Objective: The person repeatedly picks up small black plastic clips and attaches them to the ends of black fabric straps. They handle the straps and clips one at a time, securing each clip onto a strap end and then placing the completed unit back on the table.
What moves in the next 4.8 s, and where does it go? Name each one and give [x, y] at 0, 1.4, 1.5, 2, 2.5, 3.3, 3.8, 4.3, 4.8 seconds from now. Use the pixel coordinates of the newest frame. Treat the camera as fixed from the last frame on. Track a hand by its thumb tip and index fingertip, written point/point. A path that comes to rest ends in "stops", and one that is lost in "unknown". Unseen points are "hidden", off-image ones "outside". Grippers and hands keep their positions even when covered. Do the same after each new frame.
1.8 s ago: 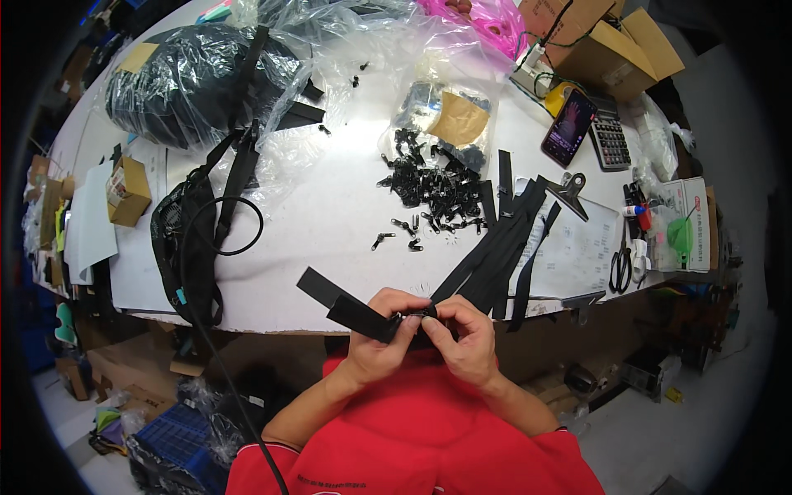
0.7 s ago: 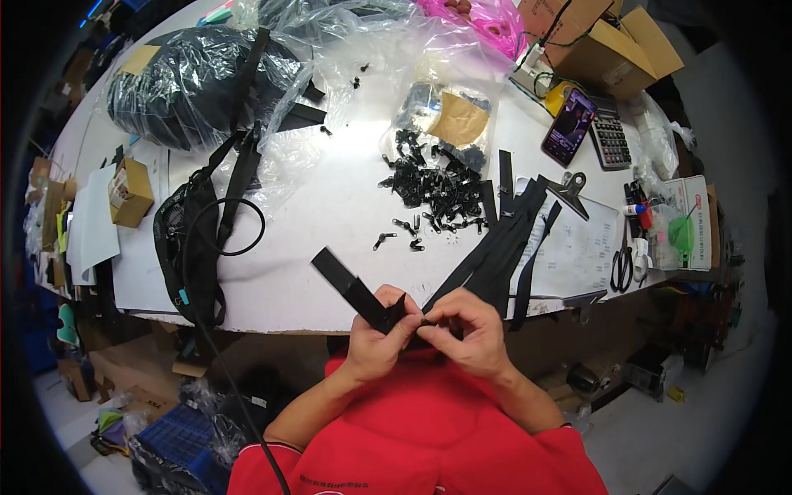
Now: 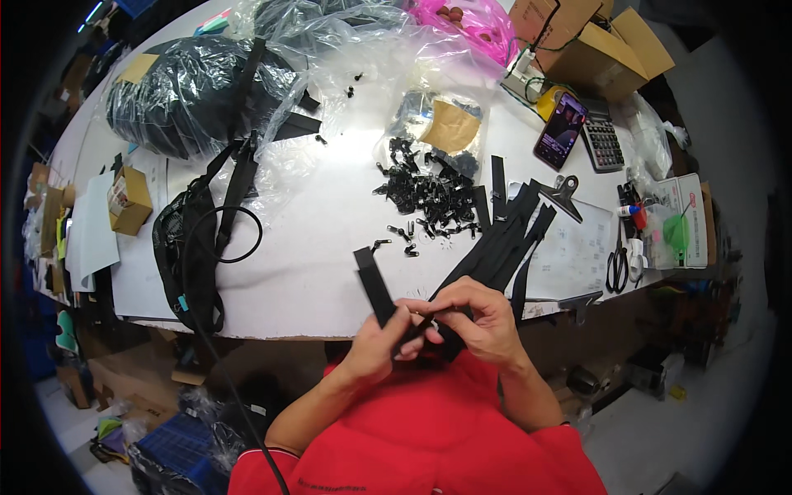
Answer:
bunch of black fabric straps: [377, 295] [328, 305] [326, 301] [337, 306] [338, 317] [335, 314] [340, 309] [341, 306] [334, 317]
black fabric strap: hidden [387, 326] [391, 325] [403, 336] [404, 338] [404, 333] [406, 338] [406, 341] [408, 334]
small black clip: [380, 244] [382, 258] [392, 278] [404, 318] [404, 321] [411, 315] [404, 325] stops
left hand: [417, 318]/[423, 305] [383, 317]/[385, 312] [384, 315]/[388, 309] [400, 321]/[398, 313] [402, 327]/[397, 316] [398, 322]/[400, 312] [398, 323]/[406, 314] [396, 327]/[408, 318] [398, 323]/[404, 311]
right hand: [442, 316]/[435, 294] [394, 263]/[392, 255] [403, 281]/[402, 272] [417, 323]/[423, 310] [415, 328]/[423, 315] [417, 325]/[420, 316] [416, 328]/[414, 326] [414, 328]/[414, 328] [409, 327]/[413, 323]

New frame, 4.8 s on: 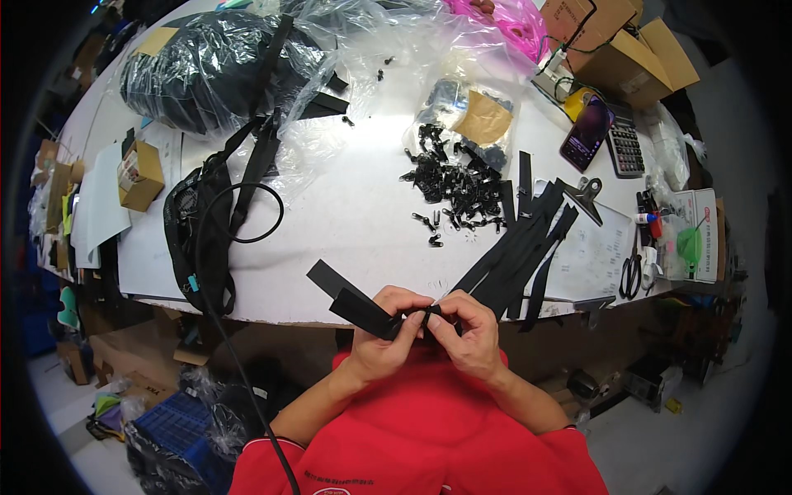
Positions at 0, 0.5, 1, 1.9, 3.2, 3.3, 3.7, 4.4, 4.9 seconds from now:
bunch of black fabric straps: [354, 304] [357, 305] [354, 310] [360, 308] [359, 302] [356, 318] [357, 309] [391, 286] [369, 282]
black fabric strap: [428, 327] [426, 330] [424, 332] [431, 327] [429, 326] [430, 328] [434, 327] [523, 259] hidden
left hand: [419, 314]/[427, 303] [415, 312]/[424, 304] [416, 316]/[423, 307] [420, 309]/[425, 298] [419, 312]/[426, 302] [418, 315]/[426, 304] [421, 312]/[422, 310] [424, 299]/[435, 276] [398, 291]/[406, 262]
right hand: [430, 320]/[434, 316] [428, 318]/[432, 316] [425, 323]/[430, 320] [434, 315]/[434, 309] [431, 311]/[436, 309] [431, 314]/[436, 312] [436, 315]/[442, 306] [514, 277]/[523, 274] [396, 346]/[393, 316]

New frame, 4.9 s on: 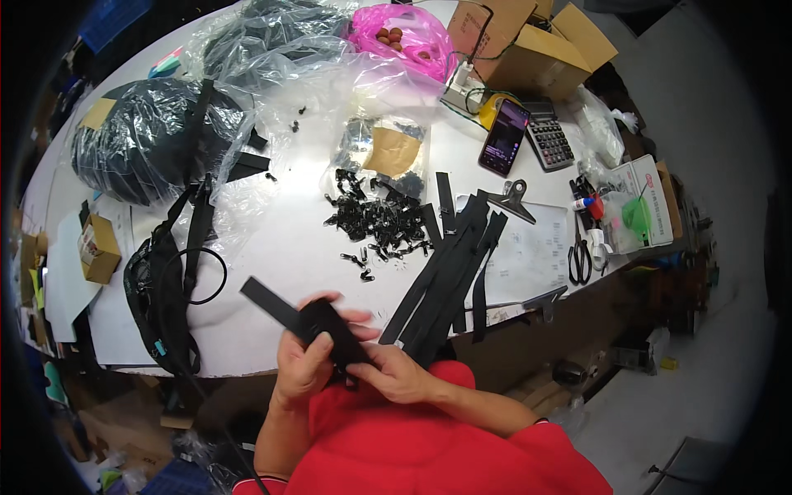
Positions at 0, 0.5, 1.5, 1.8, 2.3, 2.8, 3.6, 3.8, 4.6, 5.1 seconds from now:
bunch of black fabric straps: [309, 325] [297, 310] [285, 336] [237, 327] [300, 332] [304, 336] [302, 333] [310, 334] [313, 340] [299, 344]
black fabric strap: hidden [384, 335] [406, 321] [358, 332] [364, 344] [361, 347] [359, 349] [368, 352] [380, 361] [373, 351]
small black clip: [366, 276] [366, 276] [366, 276] [366, 276] [366, 276] [366, 276] [377, 293] [377, 315] [375, 341] [378, 336]
left hand: [333, 329]/[338, 302] [341, 319]/[348, 305] [336, 365]/[331, 359] [283, 328]/[268, 308] [363, 348]/[356, 325] [351, 345]/[353, 335] [355, 341]/[354, 334] [363, 345]/[363, 337] [372, 349]/[365, 338] [359, 342]/[362, 330]
right hand: [348, 380]/[341, 353] [390, 312]/[379, 311] [491, 269]/[493, 256] [473, 297]/[473, 288] [377, 339]/[372, 324] [366, 334]/[367, 325] [382, 295]/[377, 287] [387, 318]/[378, 307] [385, 349]/[383, 322] [384, 339]/[387, 328]

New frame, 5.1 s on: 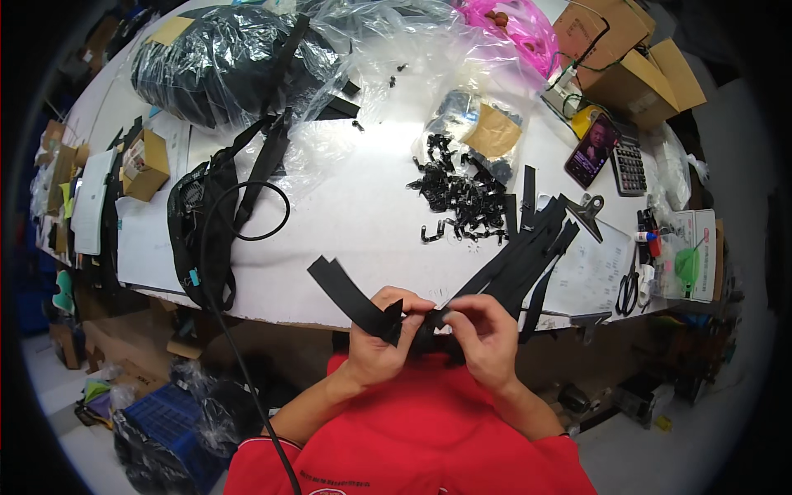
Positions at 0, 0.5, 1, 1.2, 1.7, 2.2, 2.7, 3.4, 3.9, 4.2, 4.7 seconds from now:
bunch of black fabric straps: [356, 304] [368, 297] [361, 300] [361, 303] [356, 309] [373, 297] [379, 291] [400, 292] [367, 302] [359, 297] [391, 299]
black fabric strap: [428, 328] [427, 334] [428, 331] [427, 333] [426, 337] [427, 335] [429, 345] [539, 278] hidden hidden hidden
black fabric strap: hidden hidden hidden hidden hidden hidden hidden hidden [432, 305] [432, 317] [418, 324]
small black clip: [442, 314] [430, 323] [428, 319] [426, 319] [429, 320] [429, 312] [434, 317] hidden hidden hidden hidden
left hand: [420, 316]/[428, 304] [422, 318]/[434, 309] [423, 317]/[428, 304] [419, 317]/[425, 307] [415, 319]/[421, 313] [422, 313]/[424, 304] [422, 317]/[422, 316] [424, 306]/[441, 294] [417, 308]/[417, 290] [401, 298]/[413, 290] [406, 313]/[408, 307]
right hand: [446, 318]/[451, 307] [438, 325]/[436, 324] [430, 323]/[432, 318] [430, 322]/[434, 321] [436, 319]/[438, 314] [437, 309]/[438, 305] [432, 324]/[438, 319] [546, 273]/[558, 263] [457, 308]/[453, 288] [458, 311]/[457, 289] [431, 304]/[429, 295]

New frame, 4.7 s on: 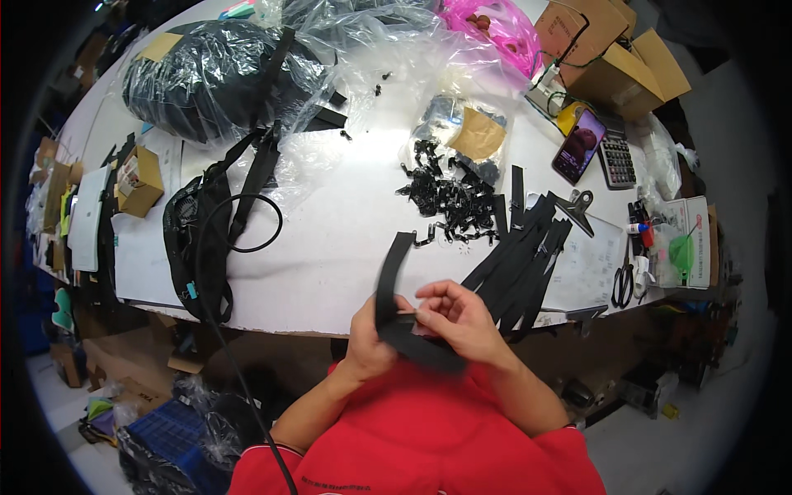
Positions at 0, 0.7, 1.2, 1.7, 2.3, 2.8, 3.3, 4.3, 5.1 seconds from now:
bunch of black fabric straps: [386, 303] [342, 298] [343, 306] [345, 306] [357, 300] [355, 307] [352, 311] [377, 308] [390, 302]
black fabric strap: [415, 327] [409, 329] [418, 340] [416, 335] [417, 337] [419, 333] [417, 338] [425, 343] [434, 341]
small black clip: [418, 240] [430, 298] [420, 320] [424, 319] [419, 324] [415, 322] [408, 325] [421, 326] [435, 330]
left hand: [402, 317]/[404, 310] [404, 318]/[405, 309] [411, 326]/[410, 315] [408, 321]/[413, 310] [407, 320]/[418, 312] [410, 321]/[418, 307] [405, 319]/[416, 310] [414, 325]/[416, 329] [427, 322]/[430, 326]
right hand: [426, 306]/[423, 298] [435, 298]/[435, 288] [426, 327]/[430, 312] [426, 324]/[428, 317] [426, 324]/[425, 323] [420, 322]/[425, 320] [418, 324]/[425, 323] [427, 330]/[430, 321] [432, 326]/[439, 320]

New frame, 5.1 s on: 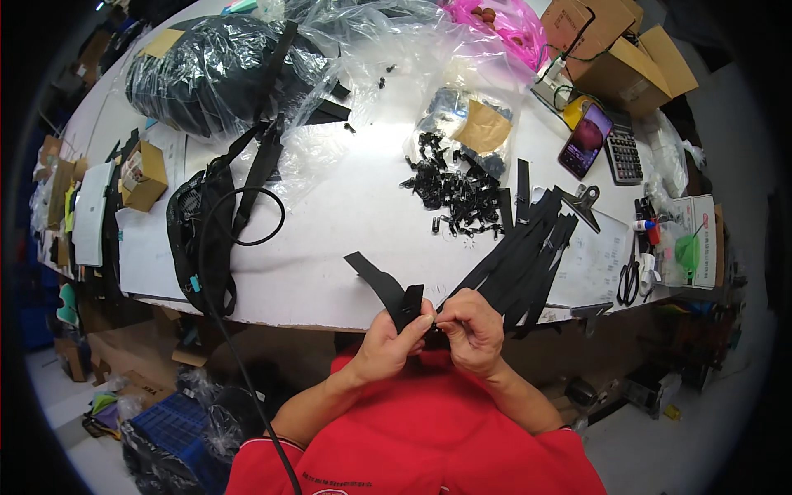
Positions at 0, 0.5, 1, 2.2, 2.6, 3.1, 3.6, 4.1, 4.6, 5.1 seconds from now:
bunch of black fabric straps: [392, 296] [391, 288] [399, 292] [359, 300] [353, 296] [352, 304] [363, 304] [361, 306] [365, 303] [353, 303]
black fabric strap: [436, 337] [428, 330] [483, 314] hidden hidden hidden hidden hidden hidden hidden
black fabric strap: hidden hidden hidden [413, 314] [413, 319] [423, 333] [429, 335] [422, 332] stops
small black clip: [436, 225] [436, 225] [436, 225] [436, 225] [432, 271] [430, 315] [425, 313] stops
left hand: [429, 317]/[432, 321] [428, 304]/[431, 309] [433, 315]/[433, 306] [408, 300]/[410, 303] [410, 310]/[410, 304] [419, 320]/[415, 310] [421, 321]/[417, 311] [415, 317]/[421, 306] stops
right hand: [434, 321]/[442, 315] [421, 343]/[430, 336] [486, 294]/[491, 273] [442, 250]/[444, 239] [440, 270]/[442, 263] [432, 322]/[440, 307] [435, 325]/[439, 308] [431, 321]/[430, 315] [431, 320]/[430, 319] [426, 318]/[429, 313]

